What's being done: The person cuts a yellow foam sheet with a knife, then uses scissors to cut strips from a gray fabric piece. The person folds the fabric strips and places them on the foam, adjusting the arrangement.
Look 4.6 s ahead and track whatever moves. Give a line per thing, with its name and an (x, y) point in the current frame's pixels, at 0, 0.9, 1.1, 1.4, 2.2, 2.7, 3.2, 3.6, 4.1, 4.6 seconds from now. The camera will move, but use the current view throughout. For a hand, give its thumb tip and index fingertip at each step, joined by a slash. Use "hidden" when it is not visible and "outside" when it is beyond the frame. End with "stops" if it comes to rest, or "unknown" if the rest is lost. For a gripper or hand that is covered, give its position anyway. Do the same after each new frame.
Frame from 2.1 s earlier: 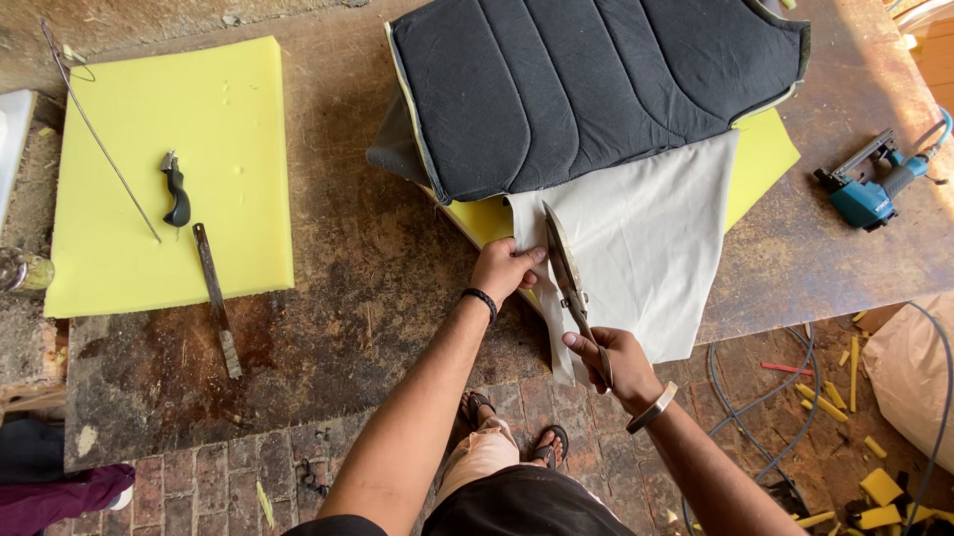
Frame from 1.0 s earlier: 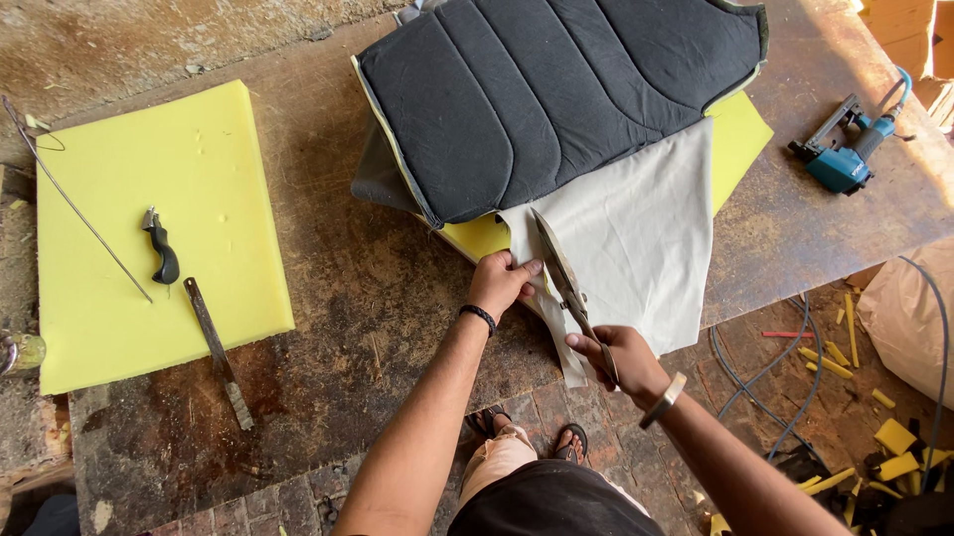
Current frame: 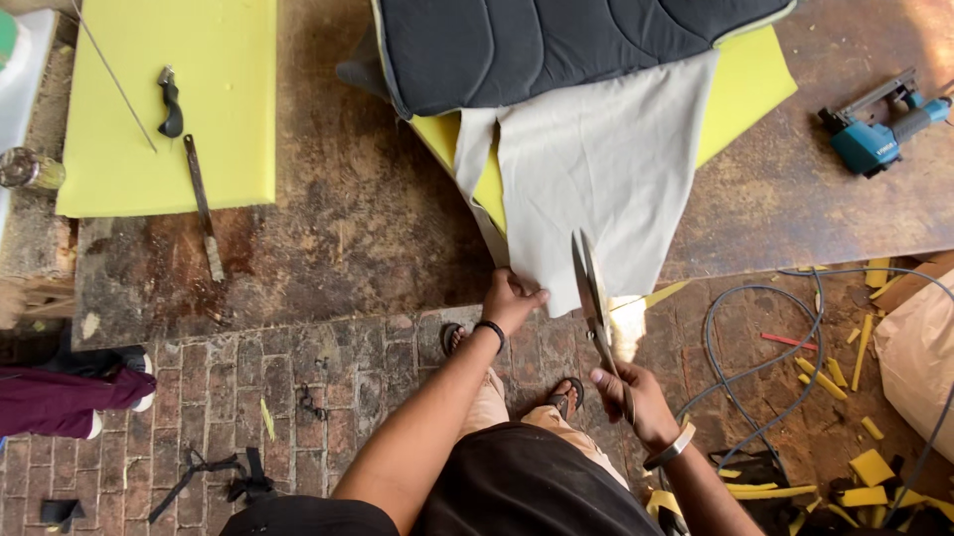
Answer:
large metal scissors: (598, 323) (577, 357) (573, 334) (576, 296) (560, 227) (555, 211) (556, 214) (557, 216) (555, 195) (613, 275)
light gray fabric piece: (584, 182) (593, 185) (593, 181) (602, 181) (594, 182) (603, 175) (598, 174) (599, 173) (602, 170) (587, 177)
left hand: (545, 290)/(523, 280) (554, 324)/(554, 318) (556, 329)/(555, 326) (557, 335)/(552, 334) (561, 356)/(552, 345) (520, 167)/(499, 164) (529, 154)/(533, 157) (530, 157)/(535, 158) (532, 161)/(534, 161) (558, 251)/(552, 254)
right hand: (593, 373)/(600, 388) (565, 402)/(565, 412) (561, 387)/(570, 401) (560, 350)/(566, 360) (549, 261)/(556, 285) (549, 249)/(565, 275) (548, 256)/(563, 284) (550, 255)/(564, 284) (545, 237)/(562, 266) (600, 317)/(611, 340)

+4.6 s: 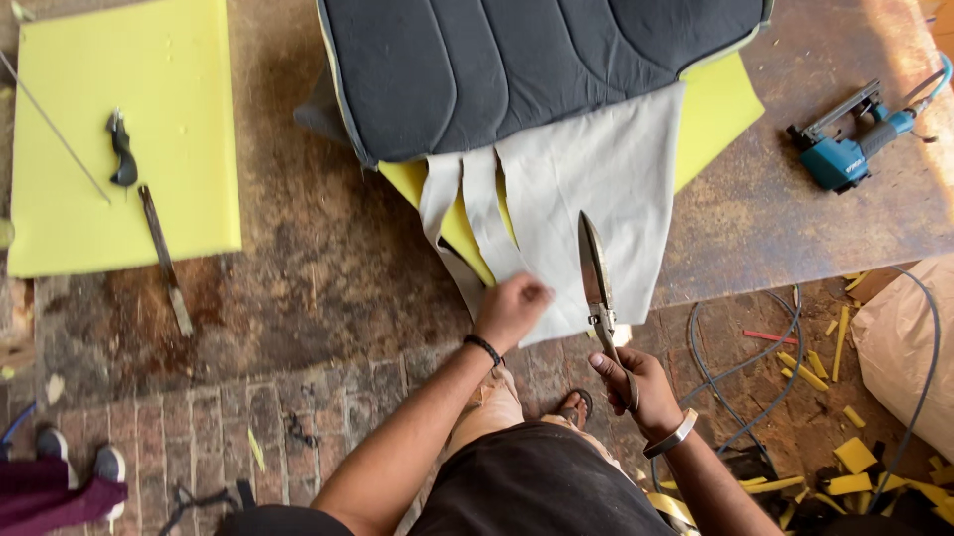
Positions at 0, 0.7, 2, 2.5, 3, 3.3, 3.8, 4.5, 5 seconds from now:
large metal scissors: (601, 310) (631, 408) (618, 365) (611, 336) (588, 270) (577, 239) (570, 229) (570, 235) (563, 219)
light gray fabric piece: (566, 211) (567, 206) (575, 203) (579, 210) (566, 201) (569, 198) (573, 207) (575, 203) (577, 193)
left hand: (544, 288)/(538, 291) (511, 324)/(497, 324) (584, 354)/(584, 346) (593, 365)/(586, 355) (589, 370)/(584, 357) (587, 372)/(582, 355) (574, 363)/(560, 344) (532, 193)/(527, 204) (535, 199)/(528, 207)
right hand: (592, 355)/(605, 376) (633, 458)/(643, 476) (611, 425)/(617, 433) (601, 381)/(598, 387) (586, 327)/(590, 339) (577, 296)/(581, 314) (563, 266)/(577, 289) (568, 278)/(588, 301) (562, 265)/(582, 289)

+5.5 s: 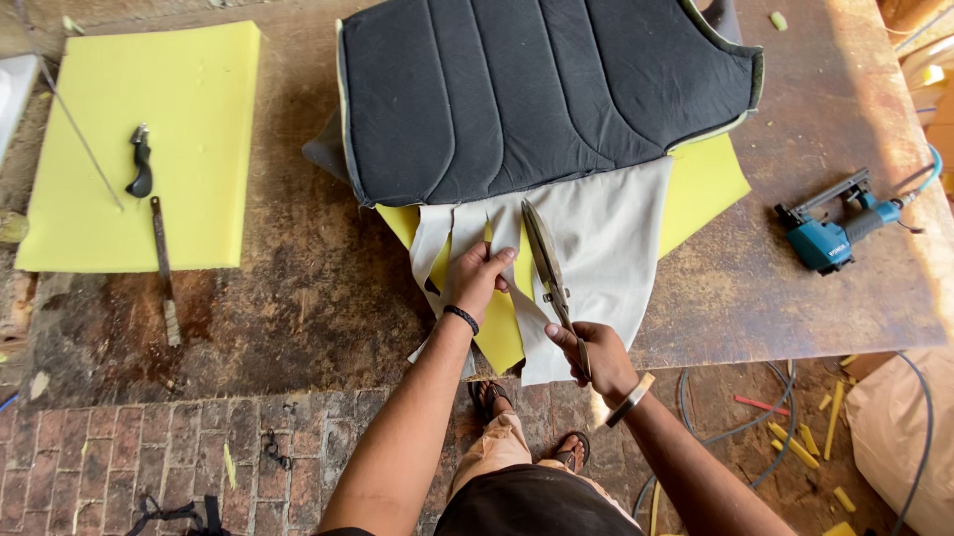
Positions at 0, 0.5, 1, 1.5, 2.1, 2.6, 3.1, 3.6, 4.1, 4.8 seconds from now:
large metal scissors: (552, 289) (548, 285) (605, 344) (619, 411) (607, 431) (609, 417) (606, 371) (593, 316) (587, 296) (580, 288)
light gray fabric piece: (566, 261) (565, 260) (558, 249) (550, 243) (562, 257) (563, 254) (560, 248) (557, 242) (552, 247) (552, 263)
left hand: (509, 250)/(507, 256) (509, 255)/(505, 262) (468, 297)/(457, 290) (552, 359)/(511, 332) (572, 382)/(571, 376) (580, 393)/(579, 382) (582, 392)/(579, 383) (577, 395)/(566, 384) (571, 409)/(566, 392) (550, 231)/(533, 228)
right hand: (546, 326)/(564, 356) (539, 326)/(553, 348) (598, 382)/(610, 406) (624, 468)/(627, 477) (599, 494)/(598, 489) (599, 474)/(608, 485) (597, 421)/(593, 425) (583, 371)/(583, 379) (578, 328)/(583, 350) (571, 330)/(590, 356)

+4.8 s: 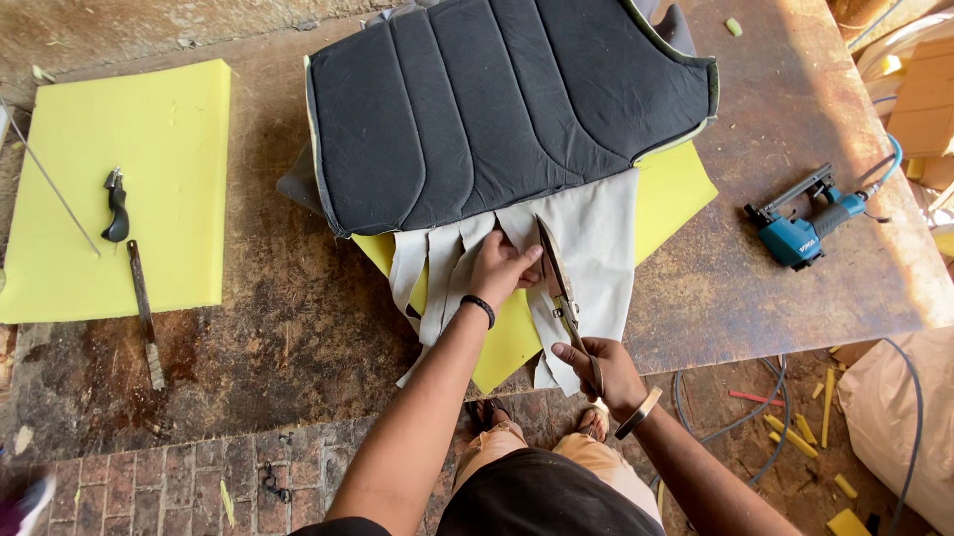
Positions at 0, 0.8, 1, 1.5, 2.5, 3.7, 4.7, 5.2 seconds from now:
large metal scissors: (563, 304) (563, 301) (565, 300) (555, 293) (655, 416) (650, 475) (634, 405) (624, 378)
light gray fabric piece: (537, 278) (537, 275) (537, 277) (534, 270) (554, 265) (564, 269) (563, 266) (556, 264)
left hand: (533, 248)/(517, 245) (528, 257)/(520, 268) (529, 256)/(518, 269) (529, 256)/(515, 269) (578, 370)/(541, 351) (608, 399)/(606, 395) (614, 418)/(607, 414) (609, 415)/(593, 413)
right hand: (556, 346)/(576, 370) (557, 342)/(575, 367) (562, 341)/(579, 367) (547, 334)/(562, 359) (656, 466)/(665, 485) (659, 530)/(655, 530) (629, 464)/(629, 466) (618, 421)/(618, 429)

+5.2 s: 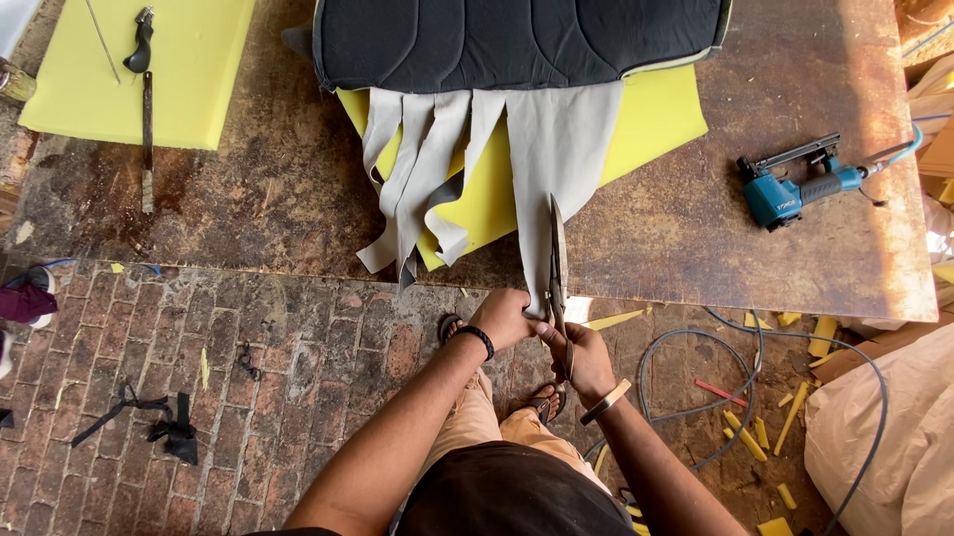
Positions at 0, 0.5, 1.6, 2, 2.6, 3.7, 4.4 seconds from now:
large metal scissors: (558, 286) (554, 231) (545, 188) (545, 191) (553, 192) (619, 383) (600, 362)
left hand: (539, 325)/(525, 321) (539, 325)/(533, 319) (522, 224)/(511, 213) (531, 149)/(516, 162) (529, 157)/(509, 167) (568, 296)/(560, 281) (578, 311)/(575, 304)
right hand: (539, 321)/(545, 338) (537, 276)/(543, 296) (530, 222)/(538, 251) (529, 227)/(541, 255) (535, 229)/(548, 258) (618, 429)/(616, 436) (586, 409)/(591, 423)

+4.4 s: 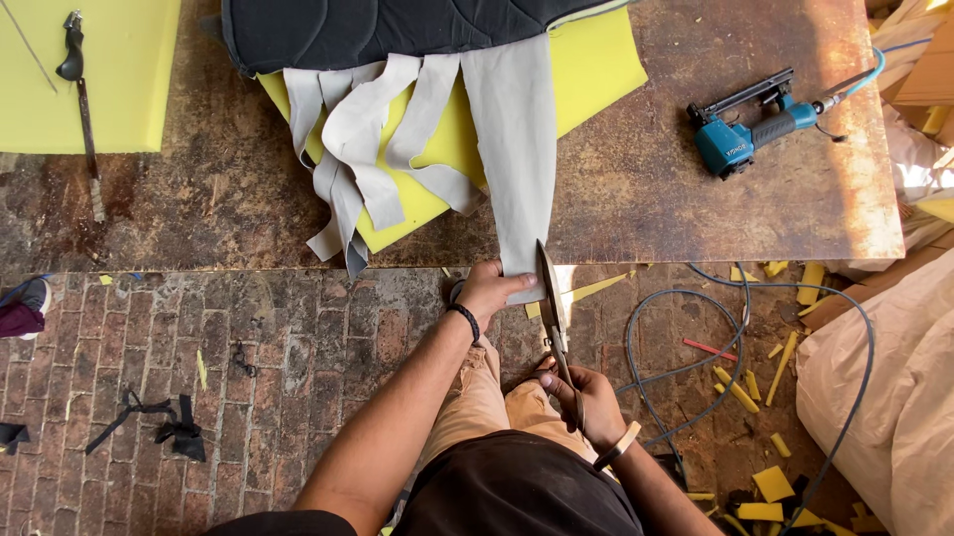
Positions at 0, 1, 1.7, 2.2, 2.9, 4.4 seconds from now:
large metal scissors: (556, 329) (537, 238) (534, 189) (529, 167) stops
light gray fabric piece: (465, 152) (452, 144) (456, 157) (447, 155) (435, 150) (421, 153)
left hand: (532, 281)/(530, 274) (526, 292)/(502, 283) (514, 311)/(509, 298) (502, 309)/(494, 292) (513, 114)/(511, 122) (470, 178)/(460, 184)
right hand: (543, 376)/(551, 390) (521, 289)/(531, 303) (515, 237)/(525, 261) (511, 203)/(524, 228) (521, 205)/(537, 233) (529, 214)/(549, 240)

